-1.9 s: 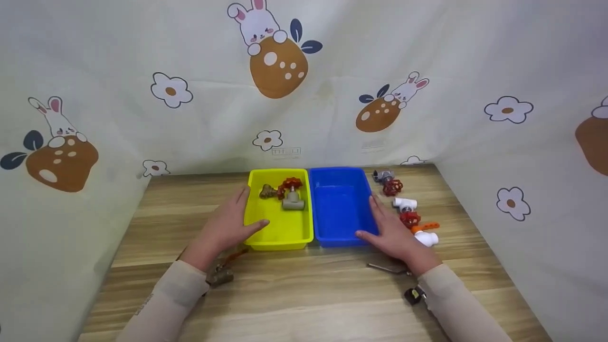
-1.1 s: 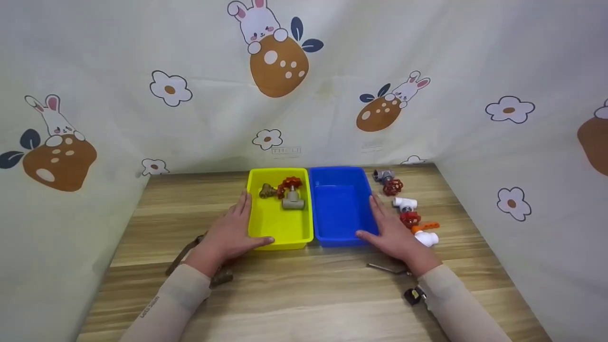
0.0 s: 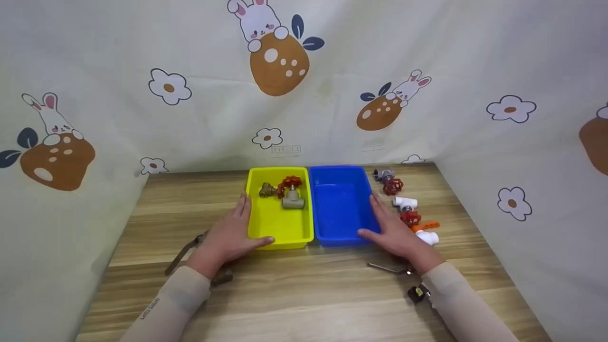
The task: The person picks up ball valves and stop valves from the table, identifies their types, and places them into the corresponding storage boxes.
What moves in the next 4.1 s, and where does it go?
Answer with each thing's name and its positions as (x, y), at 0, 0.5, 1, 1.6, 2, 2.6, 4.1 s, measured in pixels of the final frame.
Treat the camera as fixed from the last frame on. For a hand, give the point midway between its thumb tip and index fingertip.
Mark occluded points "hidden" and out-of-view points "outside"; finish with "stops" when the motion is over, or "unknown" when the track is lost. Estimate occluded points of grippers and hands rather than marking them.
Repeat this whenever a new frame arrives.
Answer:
silver stop valve with red handwheel: (389, 181) (389, 181) (386, 177) (384, 177) (383, 177) (382, 178) (381, 160)
right hand: (362, 214) (377, 194) (382, 182) (378, 181) (376, 184) (375, 185) (370, 167)

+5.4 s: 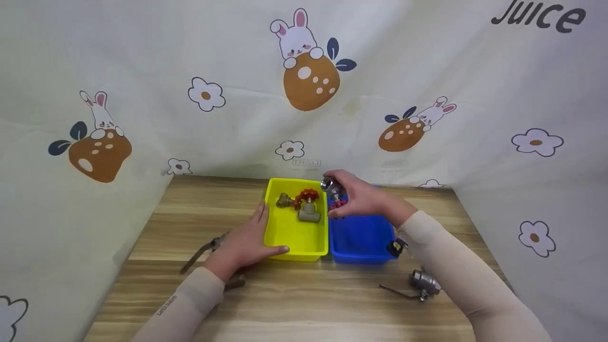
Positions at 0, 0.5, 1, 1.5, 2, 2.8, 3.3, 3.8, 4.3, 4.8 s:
silver stop valve with red handwheel: (334, 192) (313, 201) (300, 206) (290, 211) (287, 213) (282, 216) (281, 218) (281, 223) stops
right hand: (321, 198) (299, 206) (286, 211) (276, 215) (274, 217) (273, 224) (272, 226) (271, 228) (270, 233) (269, 235)

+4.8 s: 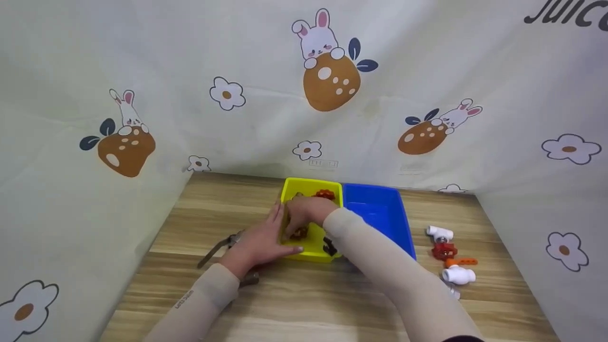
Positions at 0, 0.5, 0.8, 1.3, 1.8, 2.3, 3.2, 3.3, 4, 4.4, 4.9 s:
right hand: (284, 234) (284, 231) (290, 216) (323, 211) (367, 208) (388, 210) (413, 215) (415, 217) (425, 227) (429, 237) (434, 244)

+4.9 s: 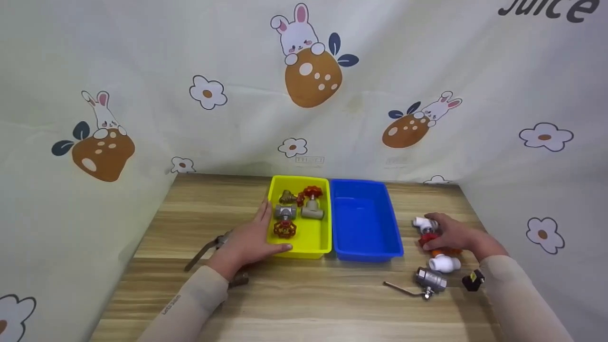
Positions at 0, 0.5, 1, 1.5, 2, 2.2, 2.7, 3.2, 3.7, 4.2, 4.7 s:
white stop valve with red handwheel: (427, 231) (427, 231) (426, 231) (425, 231) (424, 230) (423, 228) (422, 218) (412, 210) (395, 207) (373, 205) (345, 207)
right hand: (420, 235) (418, 234) (417, 234) (416, 234) (416, 234) (415, 231) (414, 221) (403, 214) (387, 211) (365, 208) (336, 210)

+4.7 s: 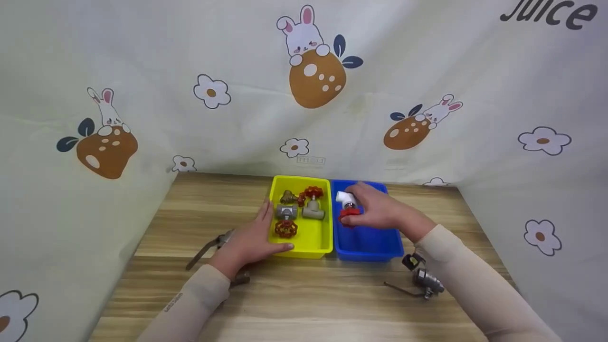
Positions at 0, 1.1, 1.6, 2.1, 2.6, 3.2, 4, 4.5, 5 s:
white stop valve with red handwheel: (349, 206) (311, 221) (307, 220) (303, 221) (301, 222) (301, 224) (300, 228) stops
right hand: (338, 211) (304, 226) (297, 222) (296, 224) (296, 226) (294, 230) (295, 237) stops

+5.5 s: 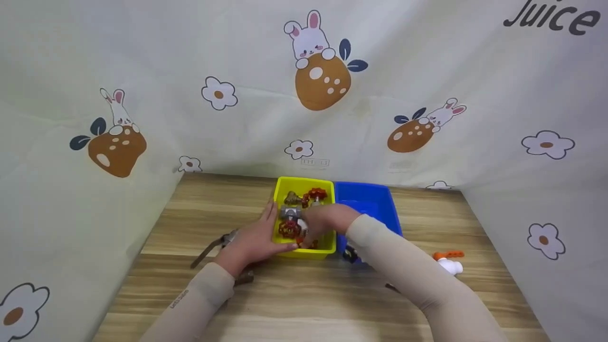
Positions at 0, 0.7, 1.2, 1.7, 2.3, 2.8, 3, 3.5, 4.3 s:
steel ball valve with long lever: (392, 288) (392, 288) (392, 288) (392, 288) (392, 288) (392, 288) (432, 273) (427, 274) (426, 273)
right hand: (298, 238) (298, 235) (311, 224) (358, 217) (398, 237) (405, 271) (407, 279) (417, 294) (419, 290)

